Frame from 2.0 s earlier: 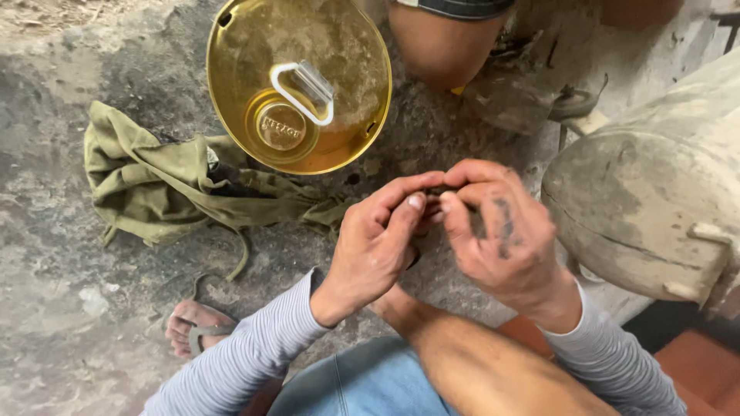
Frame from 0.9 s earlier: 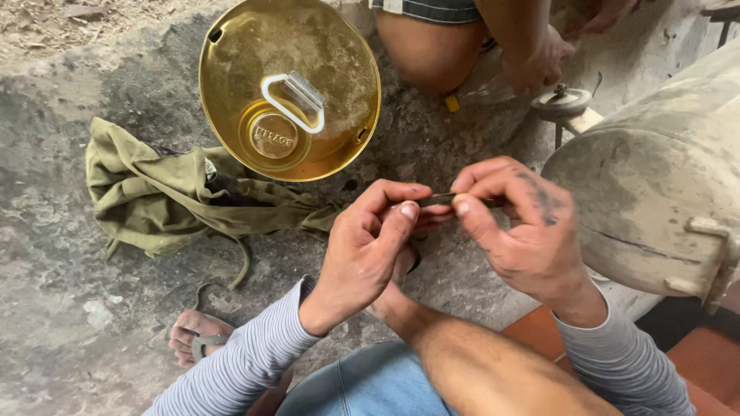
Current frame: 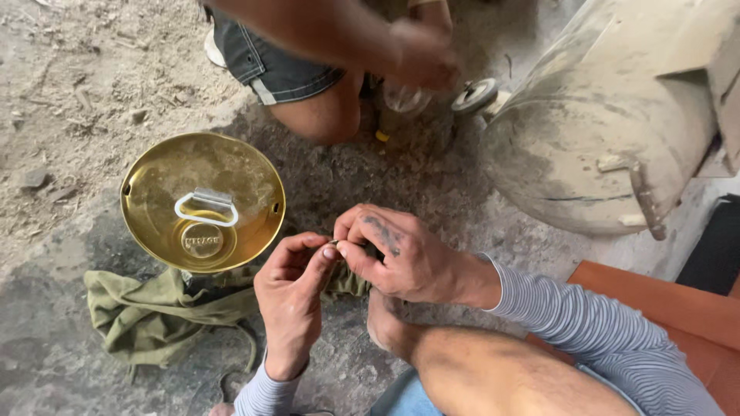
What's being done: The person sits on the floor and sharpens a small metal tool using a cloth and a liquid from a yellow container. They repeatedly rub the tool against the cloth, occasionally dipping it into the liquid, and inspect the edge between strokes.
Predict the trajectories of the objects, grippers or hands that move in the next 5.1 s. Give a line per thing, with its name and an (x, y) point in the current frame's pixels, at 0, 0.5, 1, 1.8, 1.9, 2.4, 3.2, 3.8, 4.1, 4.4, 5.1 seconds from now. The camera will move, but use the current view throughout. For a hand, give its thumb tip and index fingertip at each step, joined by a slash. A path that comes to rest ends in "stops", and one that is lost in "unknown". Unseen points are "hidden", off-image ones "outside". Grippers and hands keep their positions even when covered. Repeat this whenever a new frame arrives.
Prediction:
flat dark metal strip: (333, 243) (337, 242) (340, 244) hidden hidden hidden (308, 233) (334, 237) (336, 234) (335, 235) (334, 244)
small thin metal scraper blade: hidden hidden hidden hidden hidden hidden (354, 228) (342, 233) (342, 239) stops
left hand: (326, 252)/(322, 241) (332, 248)/(328, 238) (333, 254)/(336, 236) (335, 247)/(336, 237) (334, 247)/(333, 235) (333, 248)/(330, 237) (292, 249)/(305, 214) (328, 256)/(329, 239) (331, 255)/(329, 235) (333, 255)/(331, 235) (336, 259)/(329, 239)
right hand: (342, 253)/(357, 247) (347, 252)/(358, 247) (347, 245)/(355, 241) (340, 242)/(353, 240) (338, 244)/(351, 243) (338, 249)/(352, 242) (364, 234)/(365, 228) (345, 238)/(348, 234) (344, 243)/(349, 241) (350, 239)/(352, 247) (347, 242)/(356, 251)

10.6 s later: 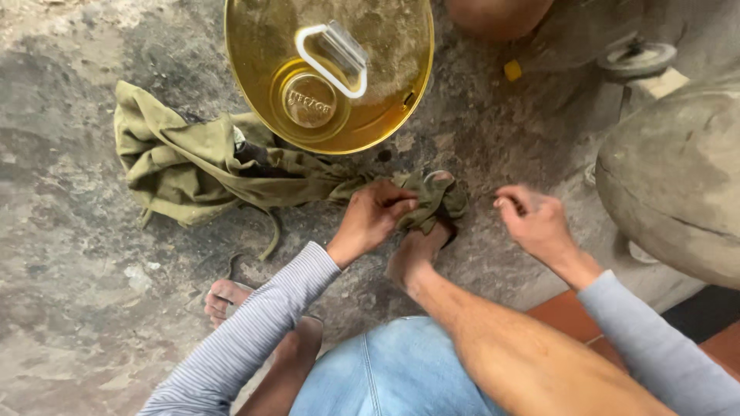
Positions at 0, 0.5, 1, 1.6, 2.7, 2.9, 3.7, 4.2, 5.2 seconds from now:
small thin metal scraper blade: hidden (492, 202) (475, 210) (471, 204) (472, 200) (470, 200) (468, 199) hidden hidden
left hand: (415, 202)/(415, 194) (447, 208)/(450, 198) (437, 196)/(449, 194) (436, 192)/(446, 192) (447, 197)/(457, 188) (444, 193)/(454, 187) stops
right hand: (501, 201)/(500, 187) (502, 210)/(490, 196) (481, 218)/(480, 215) (478, 210)/(479, 212) (477, 209)/(480, 212) (475, 211)/(479, 213) (466, 206)/(469, 212) (460, 195)/(464, 199) (459, 197)/(461, 200)

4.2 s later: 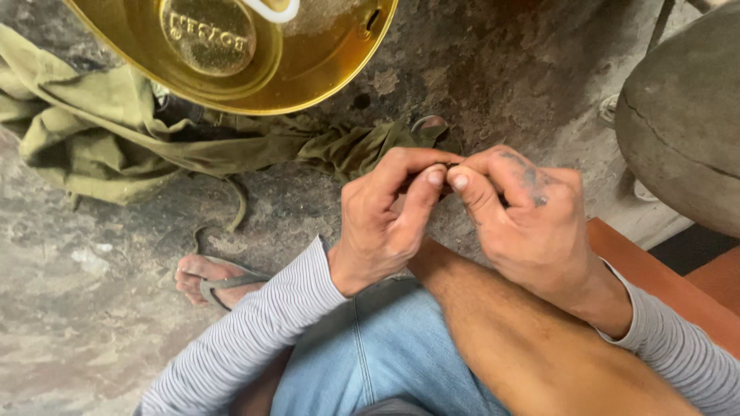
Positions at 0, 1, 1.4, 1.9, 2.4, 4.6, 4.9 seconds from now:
left hand: (433, 172)/(445, 158) (430, 173)/(443, 159) (429, 174)/(441, 160) (428, 174)/(438, 162) (440, 186)/(444, 170) (210, 239)/(225, 217) (277, 283)/(306, 265)
right hand: (453, 174)/(459, 176) (452, 176)/(455, 177) (447, 176)/(449, 176) (443, 177)/(445, 176) (506, 151)/(501, 148) (287, 17)/(284, 4) (379, 44)/(376, 27)

